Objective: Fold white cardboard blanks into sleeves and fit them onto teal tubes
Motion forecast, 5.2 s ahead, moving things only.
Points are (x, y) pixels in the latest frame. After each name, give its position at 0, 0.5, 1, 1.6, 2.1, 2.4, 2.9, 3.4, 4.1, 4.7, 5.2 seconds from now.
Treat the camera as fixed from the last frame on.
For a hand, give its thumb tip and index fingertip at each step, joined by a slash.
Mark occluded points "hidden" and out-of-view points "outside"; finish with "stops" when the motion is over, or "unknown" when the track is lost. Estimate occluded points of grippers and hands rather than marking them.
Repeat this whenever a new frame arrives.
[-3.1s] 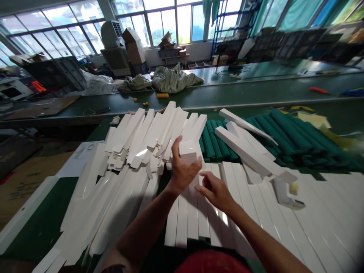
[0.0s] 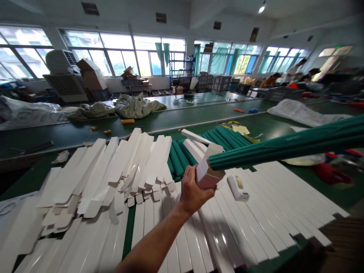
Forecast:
white cardboard sleeve box: (205, 174) (195, 194) (183, 190) (179, 184) (177, 190) (178, 187) (173, 185) (180, 188) (184, 189) (182, 192) (180, 191)
bundle of teal tubes: hidden (230, 153) (184, 185) hidden hidden hidden hidden hidden hidden hidden hidden
left hand: (212, 183)/(203, 169) (203, 194)/(190, 179) (198, 198)/(172, 181) (171, 179)/(172, 176) (173, 189)/(178, 173) (178, 187)/(179, 172) (177, 184)/(182, 174) (180, 186)/(188, 175) (180, 184)/(189, 173) (179, 185)/(187, 175) (178, 186)/(185, 174)

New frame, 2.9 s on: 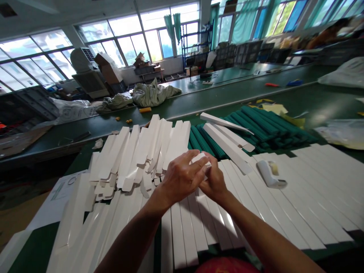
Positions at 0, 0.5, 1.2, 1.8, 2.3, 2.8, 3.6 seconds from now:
white cardboard sleeve box: (200, 168) (207, 172) (212, 174) (210, 176) (208, 175) (203, 177) (207, 162)
left hand: (206, 168)/(210, 158) (208, 170)/(218, 158) (207, 167)/(219, 157) (206, 168)/(217, 158) (206, 170)/(214, 157) (205, 164)/(211, 152) (207, 165)/(200, 140)
right hand: (194, 173)/(203, 153) (198, 173)/(206, 150) (289, 177)/(285, 180) (284, 173)/(281, 175) (276, 182)/(283, 188) unknown

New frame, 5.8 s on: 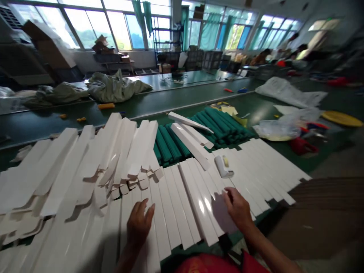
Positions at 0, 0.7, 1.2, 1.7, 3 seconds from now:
white cardboard sleeve box: (191, 146) (191, 146) (191, 146) (190, 140) (189, 161)
row of closed white boxes: (250, 176) (252, 178) (264, 173) stops
left hand: (152, 205)/(148, 198) (227, 190)/(209, 175) (248, 177)/(228, 164) (203, 154)/(210, 151) (205, 149)/(187, 146)
right hand: (223, 193)/(224, 190) (259, 190)/(268, 179) (269, 171)/(274, 164) (223, 167)/(220, 165) (213, 152)/(209, 150)

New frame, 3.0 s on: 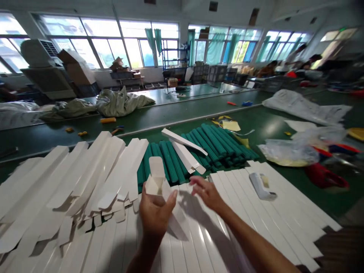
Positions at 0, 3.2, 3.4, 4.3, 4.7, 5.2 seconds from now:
white cardboard sleeve box: (162, 199) (196, 182) (193, 184) (181, 176) (185, 183) (181, 183)
bundle of teal tubes: hidden (225, 122) (197, 161) hidden hidden hidden
left hand: (175, 189)/(157, 181) (208, 181)/(187, 164) (208, 184)/(181, 165) (177, 173)/(173, 158) (182, 191)/(182, 169) (177, 180)/(182, 167)
right hand: (194, 187)/(193, 181) outside/(257, 58) (207, 82)/(200, 116) (186, 167)/(180, 163) (193, 170)/(184, 167) (173, 184)/(178, 167)

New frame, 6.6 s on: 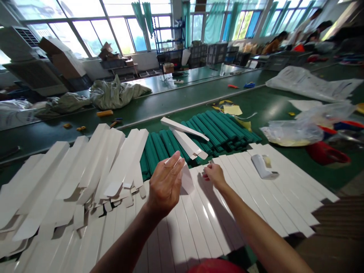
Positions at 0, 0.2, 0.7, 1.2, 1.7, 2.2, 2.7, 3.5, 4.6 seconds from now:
white cardboard sleeve box: (183, 177) (188, 176) (195, 177) (189, 179) (190, 180) (192, 179) (188, 179) (187, 174) (209, 192)
white tape dispenser: (264, 167) (264, 167) (262, 163) (234, 175) stops
left hand: (180, 175)/(187, 161) (184, 171)/(192, 158) (191, 171)/(198, 162) (186, 173)/(192, 163) (188, 174)/(195, 166) (191, 174)/(198, 165) (192, 172)/(198, 162) (188, 173)/(178, 153) (180, 164)/(175, 150)
right hand: (204, 167)/(205, 169) (202, 165)/(203, 168) (259, 168)/(270, 170) (237, 176)/(241, 175) (240, 176)/(244, 179) (240, 186)/(245, 190) (239, 189)/(244, 192) (190, 168)/(193, 169) (207, 196)/(212, 185)

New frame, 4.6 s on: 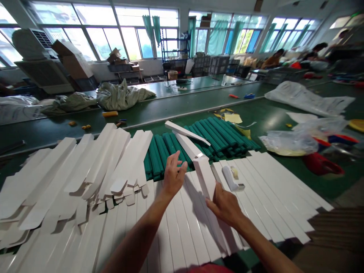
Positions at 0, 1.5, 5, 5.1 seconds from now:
white cardboard sleeve box: (210, 193) (228, 203) (218, 218) (218, 218)
white cardboard sleeve box: (189, 147) hidden (195, 175) (185, 173)
right hand: (208, 197)/(213, 187) (216, 189)/(219, 184) unknown

